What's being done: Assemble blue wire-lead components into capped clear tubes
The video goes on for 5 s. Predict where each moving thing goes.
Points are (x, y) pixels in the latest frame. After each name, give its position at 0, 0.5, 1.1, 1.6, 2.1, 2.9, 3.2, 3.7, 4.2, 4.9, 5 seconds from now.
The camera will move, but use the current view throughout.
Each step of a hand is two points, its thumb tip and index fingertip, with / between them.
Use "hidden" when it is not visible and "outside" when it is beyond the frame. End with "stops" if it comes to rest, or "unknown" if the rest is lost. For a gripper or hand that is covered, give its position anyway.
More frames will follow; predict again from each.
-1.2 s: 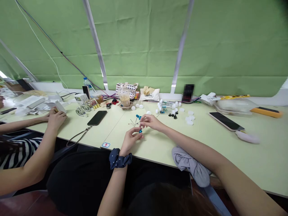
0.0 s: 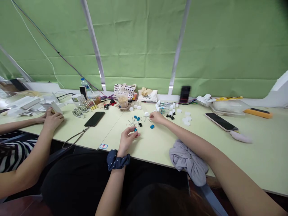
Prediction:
right hand: (151, 119)/(150, 119) (150, 118)/(150, 117) (155, 117)/(152, 115) (161, 121)/(159, 122) (160, 122)/(156, 122) (160, 121)/(156, 122) (159, 121)/(156, 122) (151, 121)/(147, 123) (142, 128)/(138, 129) stops

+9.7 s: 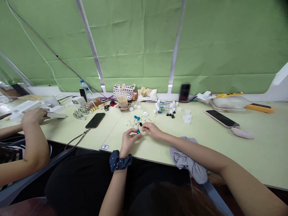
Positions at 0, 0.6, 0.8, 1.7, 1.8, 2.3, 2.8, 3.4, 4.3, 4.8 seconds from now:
blue wire-lead component: (138, 132) (137, 131) (137, 131) (135, 130) (134, 129) (133, 128) (133, 128) (137, 129) stops
small black plastic piece: hidden hidden hidden hidden hidden hidden (169, 113) (141, 130) (140, 128) (140, 128)
left hand: (142, 134)/(138, 132) (141, 133)/(137, 132) (141, 133)/(138, 132) (139, 131)/(136, 130) (138, 130)/(135, 129) (134, 129)/(133, 127) (132, 128)/(134, 127) (136, 131)/(135, 128) stops
right hand: (143, 129)/(143, 132) (141, 130)/(140, 131) (142, 127)/(141, 127) (147, 129)/(145, 130) (148, 129)/(146, 130) (171, 114)/(173, 112) (169, 117)/(169, 116) (143, 131)/(141, 130) (143, 129)/(140, 126) (141, 125)/(140, 126)

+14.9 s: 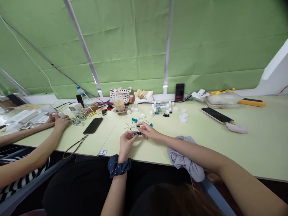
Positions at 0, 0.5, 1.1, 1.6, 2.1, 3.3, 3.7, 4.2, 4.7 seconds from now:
blue wire-lead component: (136, 133) (136, 131) (153, 124) (164, 119) hidden (148, 127) (145, 131) (136, 129) (137, 129)
clear tube with white cap: (142, 116) (142, 116) (142, 116) hidden hidden (147, 128) (147, 129) (135, 128) (137, 129)
thin metal wire pin: hidden hidden hidden hidden hidden hidden hidden (146, 134) (149, 114)
left hand: (138, 135)/(136, 133) (138, 133)/(135, 131) (141, 133)/(141, 131) (149, 112)/(144, 111) (145, 112)/(143, 113) (144, 133)/(144, 130) (143, 134)/(144, 132) (135, 131)/(135, 128) (137, 132)/(137, 129)
right hand: (138, 129)/(137, 126) (138, 130)/(136, 123) (137, 130)/(136, 121) (164, 108)/(160, 112) (167, 104)/(166, 113) (150, 117)/(151, 117) (149, 113)/(145, 120) (147, 134)/(147, 133) (152, 114)/(151, 116)

